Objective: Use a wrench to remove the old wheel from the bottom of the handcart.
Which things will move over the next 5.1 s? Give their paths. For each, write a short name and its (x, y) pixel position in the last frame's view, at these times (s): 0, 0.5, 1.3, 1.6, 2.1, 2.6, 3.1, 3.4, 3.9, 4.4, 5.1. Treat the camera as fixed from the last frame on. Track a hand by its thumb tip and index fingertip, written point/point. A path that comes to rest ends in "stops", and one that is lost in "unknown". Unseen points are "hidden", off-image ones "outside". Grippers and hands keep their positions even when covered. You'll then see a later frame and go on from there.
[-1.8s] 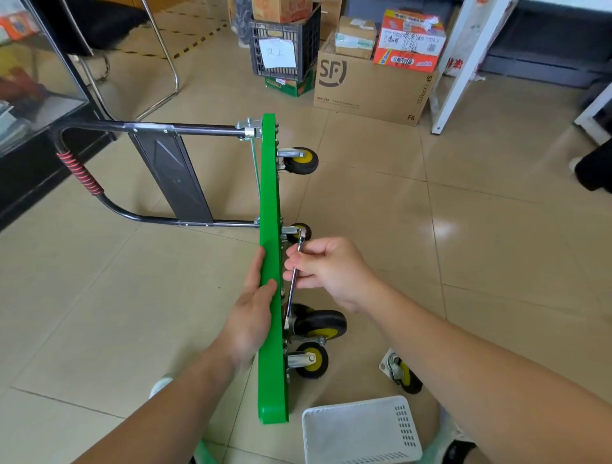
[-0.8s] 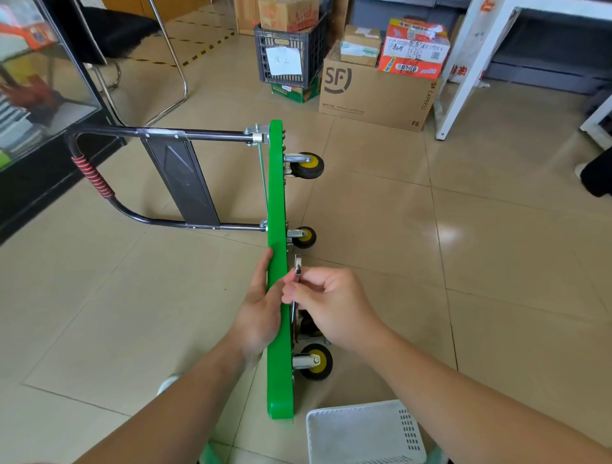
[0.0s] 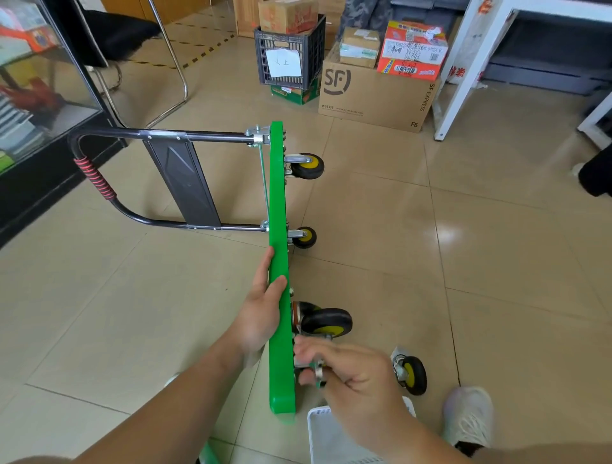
silver wrench: (317, 368) (302, 282) (302, 394) (320, 363) (301, 287) (294, 300) (313, 394) (328, 335) (297, 295) (307, 365) (319, 293)
left hand: (281, 275)/(275, 244) (279, 278)/(275, 245) (279, 280)/(272, 251) (278, 287)/(272, 254) (279, 285)/(272, 253) (283, 284)/(275, 257) (278, 292)/(272, 260) stops
right hand: (313, 367)/(299, 358) (295, 261)/(292, 259) (300, 396)/(280, 396) (316, 363)/(301, 356) (295, 268)/(292, 265) (281, 284)/(276, 284) (326, 386)/(299, 384) (321, 342)/(313, 327) (290, 279)/(285, 277) (304, 364)/(283, 365) (314, 279)/(311, 272)

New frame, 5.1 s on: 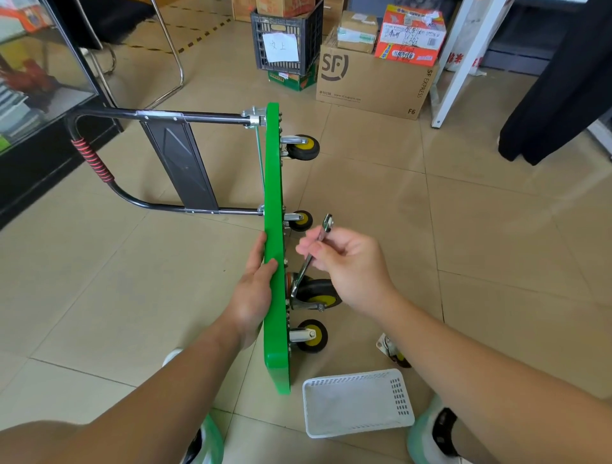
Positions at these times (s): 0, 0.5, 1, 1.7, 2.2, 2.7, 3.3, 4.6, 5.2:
silver wrench: (311, 256) (290, 260) (302, 343) (303, 257) (292, 268) (311, 317) (292, 257) (300, 254) (295, 312)
right hand: (307, 244)/(303, 236) (284, 246)/(278, 241) (310, 334)/(287, 332) (297, 244)/(294, 238) (282, 262)/(276, 255) (307, 324)/(297, 308) (284, 243)/(281, 236) (293, 240)/(290, 237) (289, 315)/(274, 309)

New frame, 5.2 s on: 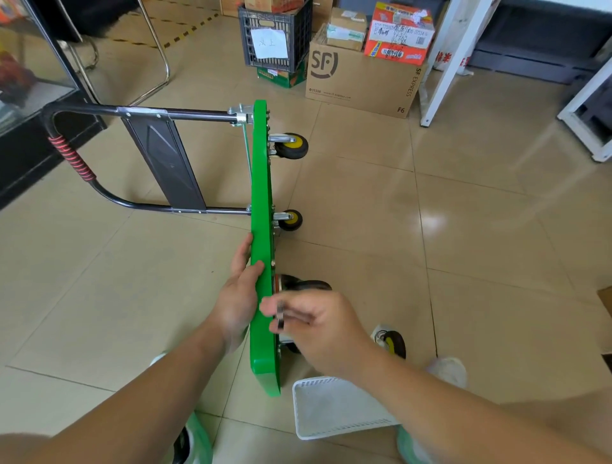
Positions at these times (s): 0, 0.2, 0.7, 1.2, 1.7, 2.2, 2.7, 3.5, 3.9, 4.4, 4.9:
silver wrench: (280, 316) (280, 370) (291, 265) (280, 256) (271, 253) (284, 255) (291, 289) (305, 284) (300, 302) (301, 324) (311, 328)
right hand: (274, 319)/(258, 314) (287, 354)/(271, 357) (288, 252)/(284, 244) (275, 240)/(270, 235) (261, 238)/(254, 238) (270, 263)/(266, 256) (287, 292)/(276, 278) (297, 290)/(292, 282) (295, 305)/(287, 294) (296, 326)/(292, 313) (310, 326)/(309, 317)

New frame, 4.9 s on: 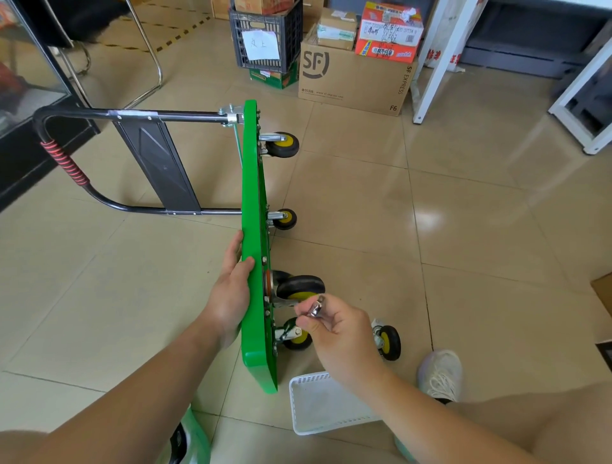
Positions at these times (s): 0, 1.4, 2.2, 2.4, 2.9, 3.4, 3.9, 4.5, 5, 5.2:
silver wrench: (300, 320) (308, 331) (292, 336) (289, 337) (276, 331) (288, 340) (294, 354) (289, 355) (287, 360) (285, 359)
right hand: (300, 319)/(298, 310) (301, 327)/(306, 333) (273, 339)/(274, 328) (263, 355)/(271, 332) (267, 342)/(271, 329) (281, 346)/(279, 341) (278, 353)/(278, 356) (271, 354)/(273, 359) (270, 362)/(270, 366) (268, 359)/(268, 363)

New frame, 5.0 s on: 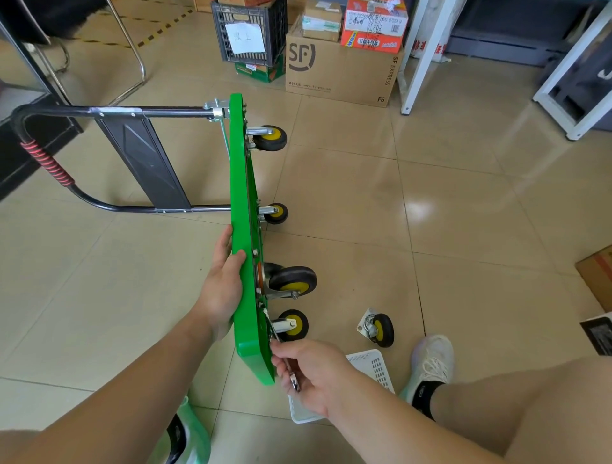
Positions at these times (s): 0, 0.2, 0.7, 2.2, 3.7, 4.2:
silver wrench: (281, 349) (279, 348) (275, 351) (271, 334) (276, 338) (278, 338)
right hand: (264, 351)/(264, 356) (262, 349)/(262, 353) (259, 346)/(258, 350) (253, 324)/(244, 329) (257, 333)/(253, 311) (261, 335)/(255, 309)

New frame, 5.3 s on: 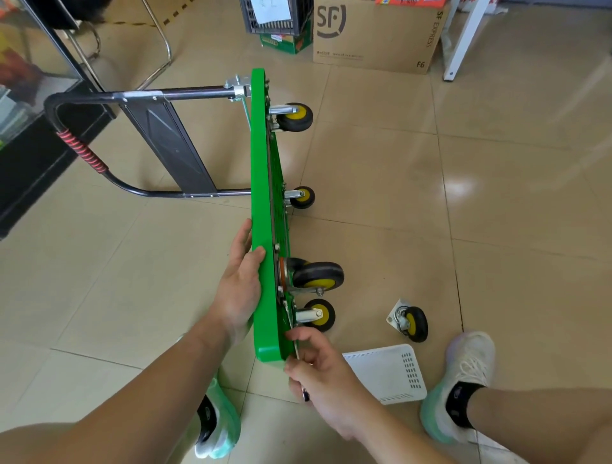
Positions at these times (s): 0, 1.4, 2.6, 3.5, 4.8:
silver wrench: (295, 348) (297, 353) (297, 358) (305, 350) (302, 326)
right hand: (284, 364)/(278, 342) (287, 352)/(281, 362) (288, 363)/(282, 361) (301, 361)/(298, 369) (303, 343)/(294, 336)

